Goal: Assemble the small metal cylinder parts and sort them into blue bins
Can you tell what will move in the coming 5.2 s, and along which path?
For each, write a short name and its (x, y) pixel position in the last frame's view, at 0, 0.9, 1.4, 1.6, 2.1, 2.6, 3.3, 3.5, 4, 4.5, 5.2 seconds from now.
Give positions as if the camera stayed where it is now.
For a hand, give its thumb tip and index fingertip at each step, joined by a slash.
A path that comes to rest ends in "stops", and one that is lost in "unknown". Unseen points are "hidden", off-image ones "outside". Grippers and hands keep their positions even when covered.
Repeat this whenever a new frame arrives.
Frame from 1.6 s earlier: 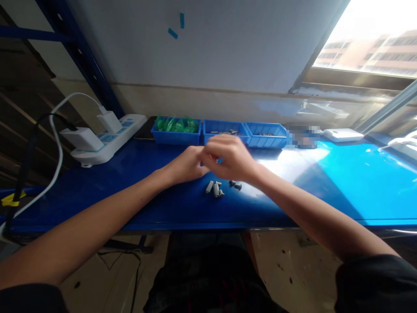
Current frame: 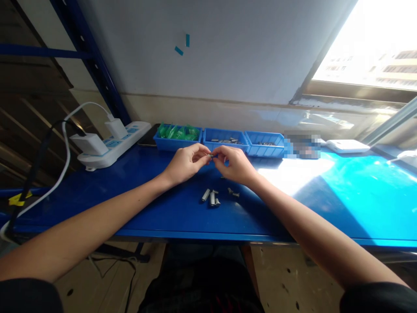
small metal cylinder fastener: (211, 156) (210, 154) (208, 156) (221, 143) hidden hidden hidden hidden hidden hidden hidden
small metal cylinder fastener: hidden (223, 179) (223, 179) (223, 179) (220, 172) (212, 158) stops
left hand: (213, 158)/(211, 155) (212, 154)/(209, 155) (211, 151)/(207, 164) (218, 162)/(217, 168) (219, 172)/(218, 173) (213, 156)/(211, 160) (212, 155)/(211, 164) (211, 156)/(209, 165) (210, 152)/(207, 165) (211, 159)/(213, 154) (210, 156)/(210, 159)
right hand: (214, 160)/(212, 157) (213, 157)/(211, 157) (211, 160)/(209, 156) (226, 144)/(224, 146) (238, 140)/(236, 134) (212, 164)/(213, 159) (214, 161)/(213, 158) (212, 162)/(212, 158) (212, 160)/(212, 159) (214, 156)/(216, 165) (213, 158)/(213, 159)

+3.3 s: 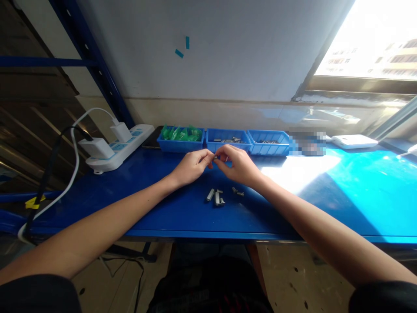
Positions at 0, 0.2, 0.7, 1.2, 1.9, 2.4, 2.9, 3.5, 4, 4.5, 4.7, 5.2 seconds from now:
small metal cylinder fastener: (214, 157) (214, 158) (215, 156) (215, 155) (214, 157) (214, 157) (224, 151) hidden hidden hidden hidden hidden
small metal cylinder fastener: (220, 191) (220, 191) (220, 191) (220, 191) (220, 191) (220, 191) (220, 191) (218, 178) (215, 165) (213, 160) stops
left hand: (215, 155)/(215, 165) (215, 156)/(213, 165) (213, 153)/(211, 166) (215, 160)/(217, 154) (214, 157)/(214, 159) (214, 158)/(213, 157) (222, 172)/(219, 174) (219, 176)/(219, 177) (214, 168)/(214, 168) (213, 160)/(212, 167) (215, 165)/(216, 158) (213, 166)/(212, 162)
right hand: (217, 162)/(217, 159) (216, 163)/(216, 159) (215, 161)/(215, 160) (217, 156)/(219, 165) (216, 159)/(217, 159) (214, 160)/(216, 159) (226, 154)/(228, 152) (249, 134)/(249, 130) (217, 166)/(215, 160) (217, 162)/(216, 162) (218, 161)/(217, 162) (222, 166)/(214, 164)

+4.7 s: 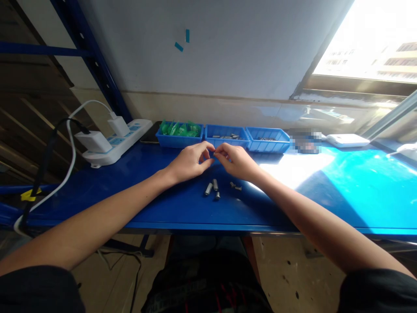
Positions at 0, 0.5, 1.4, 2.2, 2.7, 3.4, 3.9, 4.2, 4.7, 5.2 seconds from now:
left hand: (214, 160)/(215, 154) (212, 161)/(211, 157) (214, 160)/(214, 155) (215, 157)/(211, 161) (214, 153)/(209, 162) (216, 158)/(214, 156) (215, 156)/(214, 159) (217, 160)/(216, 155) (214, 155)/(211, 157) (213, 151)/(211, 161)

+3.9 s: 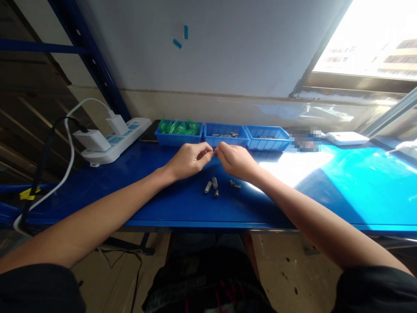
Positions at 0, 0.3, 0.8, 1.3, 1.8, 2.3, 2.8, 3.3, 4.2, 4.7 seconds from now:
small metal cylinder fastener: (214, 150) (216, 151) (213, 150) (213, 150) (212, 148) (234, 129) hidden hidden hidden hidden
small metal cylinder fastener: (216, 193) (216, 193) (216, 193) (216, 193) (216, 193) (216, 193) (222, 184) (214, 154) stops
left hand: (214, 155)/(213, 157) (216, 158)/(215, 153) (213, 153)/(211, 155) (212, 149)/(210, 159) (212, 150)/(210, 148) (221, 171)/(220, 168) (223, 187)/(223, 185) (215, 156)/(214, 154) (213, 156)/(209, 150) (213, 157)/(210, 150)
right hand: (217, 151)/(218, 157) (218, 152)/(219, 156) (216, 151)/(214, 153) (216, 151)/(214, 152) (214, 152)/(212, 149) (238, 129)/(236, 130) (252, 127)/(253, 131) (218, 158)/(213, 154) (213, 163)/(209, 156) (213, 161)/(211, 155)

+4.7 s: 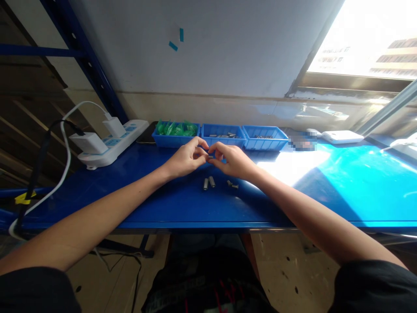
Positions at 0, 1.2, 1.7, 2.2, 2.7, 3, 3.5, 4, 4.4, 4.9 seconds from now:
small metal cylinder fastener: (229, 183) (229, 183) (229, 183) (229, 183) (229, 183) (229, 183) (229, 183) (230, 185) (219, 170) (207, 154)
left hand: (210, 158)/(207, 150) (208, 158)/(210, 151) (211, 157)/(211, 153) (210, 149)/(208, 156) (213, 157)/(213, 147) (212, 156)/(211, 153) (213, 148)/(212, 156) (227, 188)/(238, 184) (213, 175)/(219, 177) (209, 157)/(209, 148)
right hand: (210, 161)/(209, 156) (214, 152)/(215, 160) (213, 153)/(213, 158) (211, 156)/(210, 151) (215, 151)/(214, 156) (215, 152)/(213, 156) (214, 151)/(211, 150) (255, 123)/(257, 119) (217, 147)/(219, 153) (212, 161)/(208, 156)

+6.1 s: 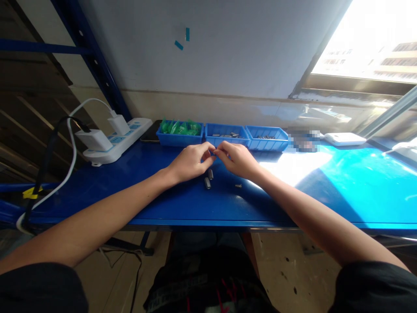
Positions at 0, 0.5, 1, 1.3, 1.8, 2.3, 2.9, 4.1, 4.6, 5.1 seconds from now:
small metal cylinder fastener: (214, 151) (215, 152) (216, 150) (213, 150) (235, 128) hidden hidden hidden hidden hidden
small metal cylinder fastener: (238, 185) (238, 185) (238, 185) (238, 185) (238, 185) (228, 170) (217, 152) (214, 149) stops
left hand: (215, 158)/(216, 155) (215, 156)/(215, 157) (216, 157)/(216, 150) (214, 155)/(213, 151) (223, 163)/(223, 161) (227, 180)/(231, 183) (221, 155)/(214, 150) (214, 148)/(214, 152) (216, 152)/(213, 151) (215, 147)/(212, 159)
right hand: (216, 152)/(218, 156) (218, 156)/(212, 151) (218, 150)/(217, 155) (216, 152)/(215, 154) (238, 131)/(238, 134) (246, 128)/(247, 122) (216, 157)/(215, 149) (217, 153)/(215, 152) (221, 153)/(214, 149) (216, 154)/(214, 152)

